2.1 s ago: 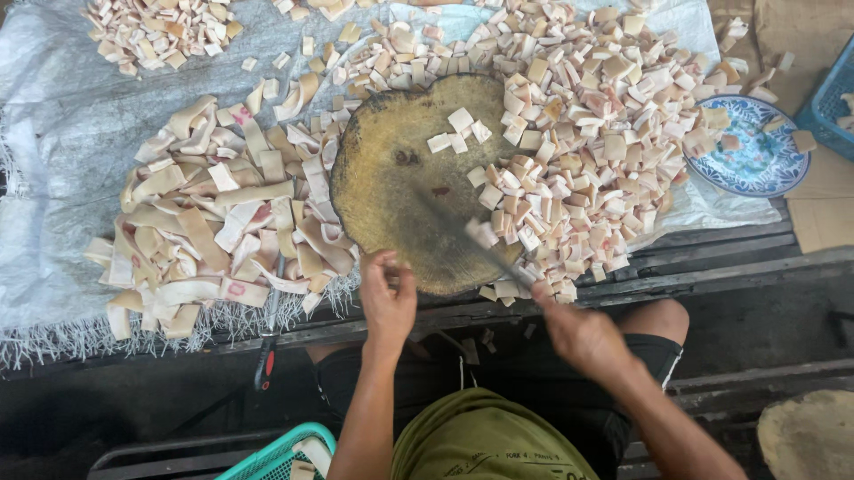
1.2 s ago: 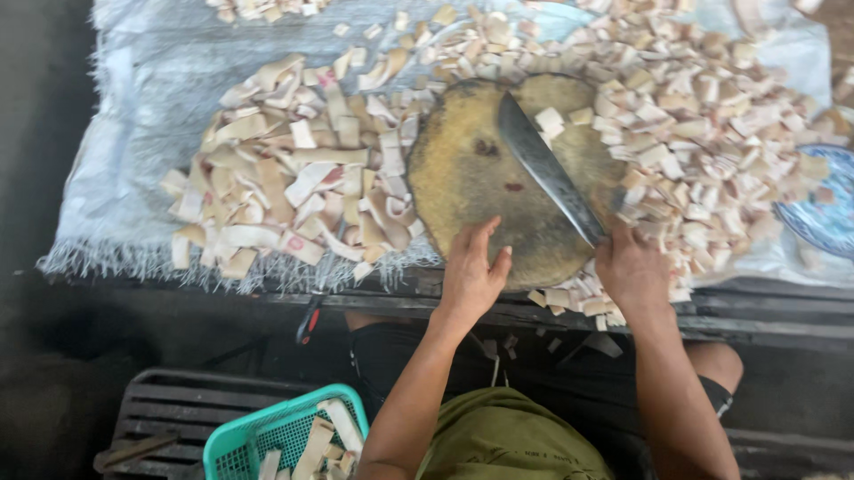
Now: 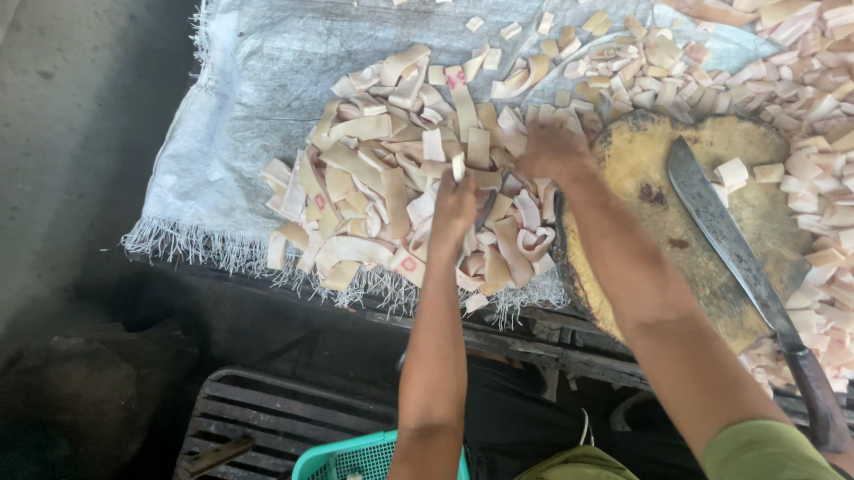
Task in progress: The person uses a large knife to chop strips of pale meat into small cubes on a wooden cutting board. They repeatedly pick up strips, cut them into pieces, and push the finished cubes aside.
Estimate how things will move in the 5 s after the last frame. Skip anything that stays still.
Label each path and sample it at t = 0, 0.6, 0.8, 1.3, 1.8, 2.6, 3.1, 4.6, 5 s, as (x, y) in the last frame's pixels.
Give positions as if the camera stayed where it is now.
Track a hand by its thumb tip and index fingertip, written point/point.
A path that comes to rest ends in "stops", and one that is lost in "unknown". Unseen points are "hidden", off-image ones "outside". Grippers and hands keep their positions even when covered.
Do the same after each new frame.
small bunch of pale meat strips: (459, 168) (474, 130) (483, 117) (487, 120) (616, 170) (620, 202) (620, 202) (620, 202) hidden
large bunch of pale meat strips: hidden hidden hidden hidden hidden hidden (466, 181) (539, 90) (616, 208)
left hand: (469, 172)/(471, 175) (479, 153)/(471, 134) (483, 121)/(475, 110) (492, 121)/(482, 114) (623, 164)/(614, 143) (456, 196)/(439, 173) (455, 206)/(444, 184) (524, 94)/(509, 62) (623, 177)/(601, 154)
right hand: (523, 163)/(532, 137) (489, 121)/(515, 104) (482, 160)/(502, 120) (493, 154)/(496, 119) (609, 177)/(617, 129) (489, 262)/(530, 202) (473, 195)/(484, 159) (567, 81)/(572, 34) (655, 174)/(659, 157)

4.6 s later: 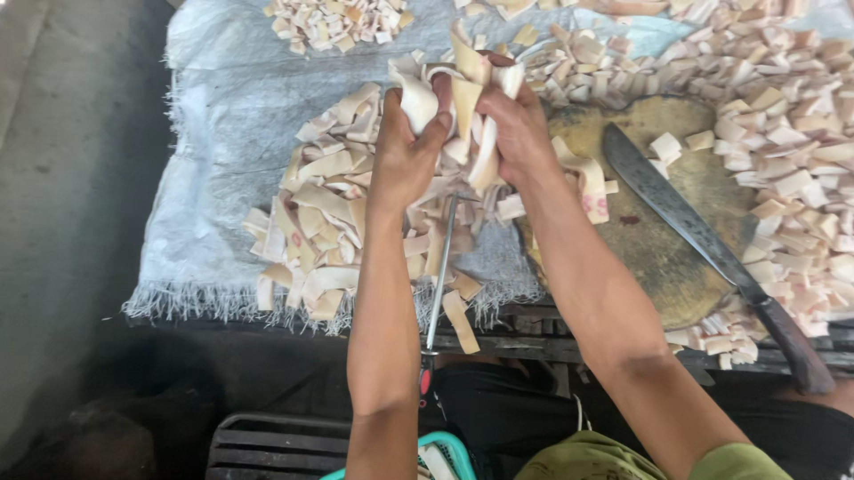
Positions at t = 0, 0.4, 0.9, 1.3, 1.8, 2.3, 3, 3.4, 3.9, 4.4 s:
large knife with dark handle: (721, 260) (721, 260) (721, 260) (720, 269) (767, 288) (733, 310) (707, 298) (734, 301) (716, 304) (767, 296)
large bunch of pale meat strips: (456, 107) (563, 198) (613, 206) stops
pale meat strip: hidden hidden (507, 191) (630, 244) (675, 271) (676, 279) (668, 294) (681, 299) stops
left hand: (445, 112)/(427, 86) (562, 168)/(540, 150) (500, 173)/(484, 164) (652, 271)/(647, 199) (657, 306)/(678, 260) (650, 310)/(674, 271) (622, 325)/(625, 292) (638, 319)/(640, 289) (644, 320)/(644, 293) (654, 316)/(653, 291)
right hand: (481, 94)/(480, 52) (591, 160)/(595, 144) (700, 231)/(705, 206) (742, 319)/(770, 298) (788, 362)/(802, 342) (751, 382)/(777, 338) (741, 401)/(753, 352) (774, 400)/(800, 361) (756, 399)/(770, 355) (795, 405)/(822, 366)

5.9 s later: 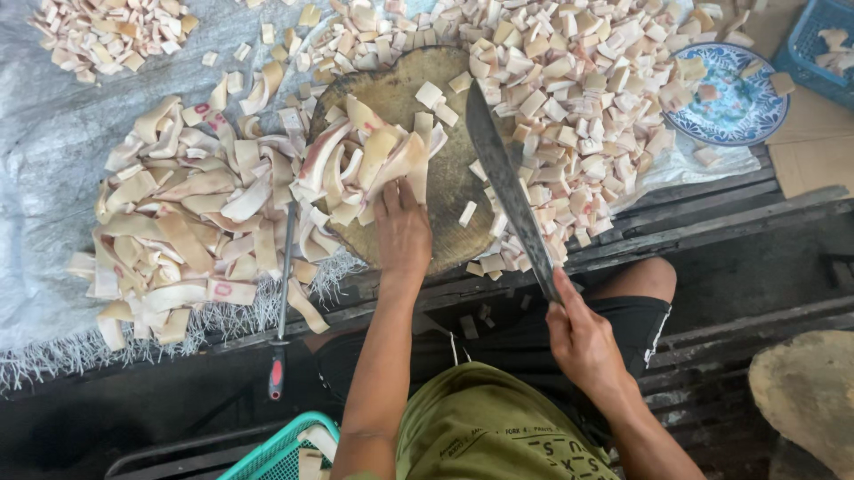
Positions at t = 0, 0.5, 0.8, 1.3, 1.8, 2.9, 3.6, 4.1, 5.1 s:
large knife with dark handle: (527, 229) (559, 192) (594, 209) (549, 223) (514, 243) (554, 215) (506, 239) (541, 231) (623, 200)
pale meat strip: (400, 163) (404, 161) (408, 163) (479, 236) (461, 248) (462, 235) hidden hidden hidden
pale meat strip: hidden hidden hidden hidden hidden hidden hidden (359, 166) (460, 228)
left hand: (425, 208)/(402, 179) (439, 200)/(406, 184) (438, 181)/(425, 168) (433, 255)/(442, 236) (426, 273)/(432, 250) (432, 253)/(447, 234) (400, 199)/(383, 170) (389, 195)/(373, 166) (437, 259)/(446, 232)
right hand: (552, 315)/(561, 269) (580, 252)/(585, 213) (601, 254)/(610, 217) (570, 293)/(579, 251) (550, 308)/(549, 269) (560, 299)/(576, 273) (543, 316)/(542, 271) (563, 291)/(566, 251) (612, 284)/(639, 252)

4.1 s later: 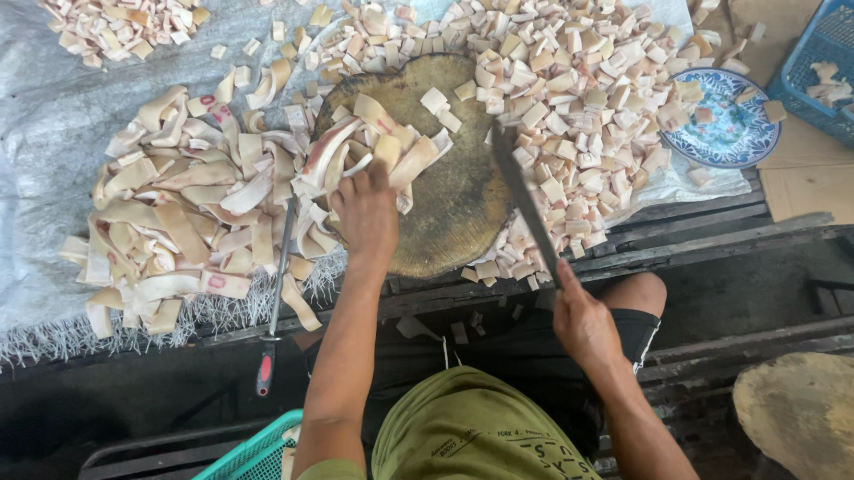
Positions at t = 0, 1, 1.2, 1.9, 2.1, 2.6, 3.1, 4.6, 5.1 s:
large knife with dark handle: (540, 237) (623, 210) (496, 241) (549, 222) (491, 246) (483, 253) (486, 249) (556, 229) (548, 232)
pale meat strip: (366, 165) (462, 231) (460, 236) (459, 236) (460, 232) (453, 237) (452, 237) hidden hidden
pale meat strip: hidden (383, 160) (383, 160) (383, 160) (383, 160) (383, 160) (383, 160) (434, 177) (447, 242)
left hand: (393, 195)/(379, 166) (438, 260)/(448, 234) (440, 262)/(443, 234) (442, 257)/(439, 240) (442, 256)/(440, 241) (446, 253)/(440, 242) (446, 262)/(437, 248) (430, 183)/(397, 155) (426, 271)/(415, 241)
right hand: (560, 297)/(564, 258) (609, 291)/(637, 260) (538, 301)/(538, 263) (554, 305)/(566, 268) (530, 311)/(526, 270) (522, 313)/(516, 274) (527, 319)/(524, 278) (569, 287)/(577, 247) (561, 307)/(576, 272)

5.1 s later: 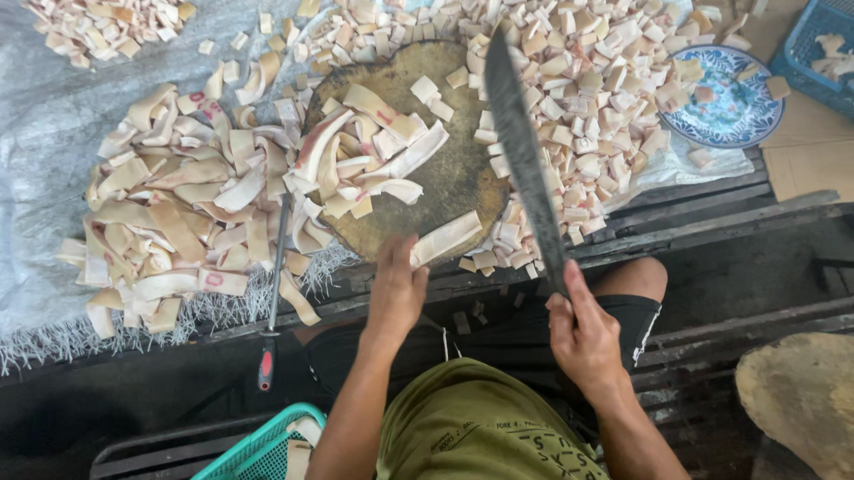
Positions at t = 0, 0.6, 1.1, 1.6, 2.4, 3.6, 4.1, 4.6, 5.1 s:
large knife with dark handle: (544, 227) (515, 227) (490, 241) (494, 239) (483, 285) (544, 217) (538, 218) (542, 205) (547, 204)
pale meat strip: (392, 189) (392, 189) (392, 189) (392, 189) (396, 190) (459, 212) stops
pale meat strip: hidden hidden hidden hidden hidden hidden (399, 269) (409, 263) (417, 265)
left hand: (424, 268)/(411, 238) (434, 250)/(430, 233) (440, 244)/(435, 227) (445, 242)/(436, 230) (373, 208)/(371, 178) (423, 241)/(426, 203) (420, 237)/(419, 217) (419, 225)/(417, 217) (432, 226)/(423, 219)
right hand: (559, 302)/(573, 266) (539, 306)/(542, 267) (529, 316)/(522, 274) (529, 307)/(527, 266) (534, 347)/(530, 301) (563, 283)/(572, 243) (557, 292)/(565, 249) (561, 287)/(572, 250) (550, 290)/(569, 258)

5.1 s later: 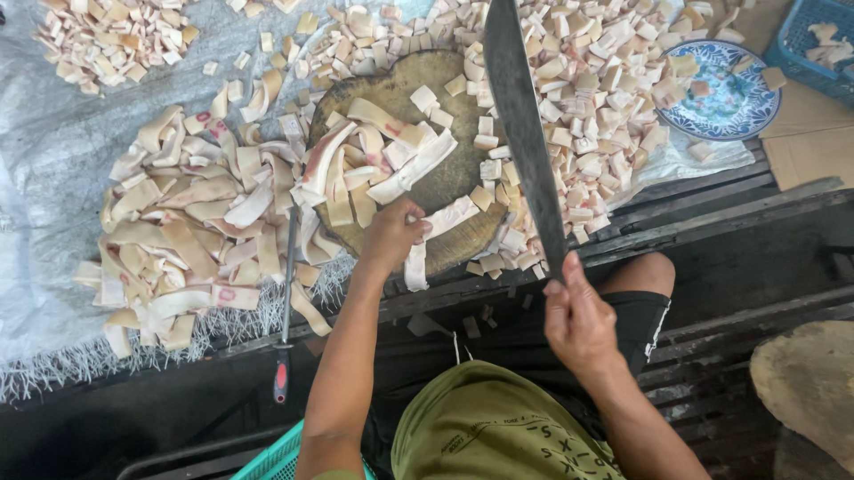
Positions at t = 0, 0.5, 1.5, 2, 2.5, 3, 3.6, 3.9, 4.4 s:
large knife with dark handle: (540, 200) (521, 212) (507, 240) (509, 238) (510, 238) (533, 211) (534, 214) (532, 207) (563, 220)
pale meat strip: (448, 217) (452, 223) (450, 238) hidden hidden hidden hidden hidden hidden
pale meat strip: (415, 267) (424, 266) (436, 268) (466, 278) (478, 282) (482, 282) (483, 284) (480, 284) (419, 222)
left hand: (428, 227)/(419, 220) (436, 224)/(427, 223) (435, 224)/(431, 222) (429, 195)/(429, 171) (471, 307)/(458, 273) (470, 287)/(464, 276) (477, 290)/(473, 277) (479, 299)/(470, 276) (432, 238)/(423, 221)
right hand: (548, 286)/(565, 253) (530, 299)/(531, 272) (530, 308)/(534, 266) (530, 298)/(534, 260) (529, 289)/(533, 253) (560, 269)/(560, 228) (560, 268)/(555, 228) (561, 259)/(558, 218) (578, 273)/(581, 233)

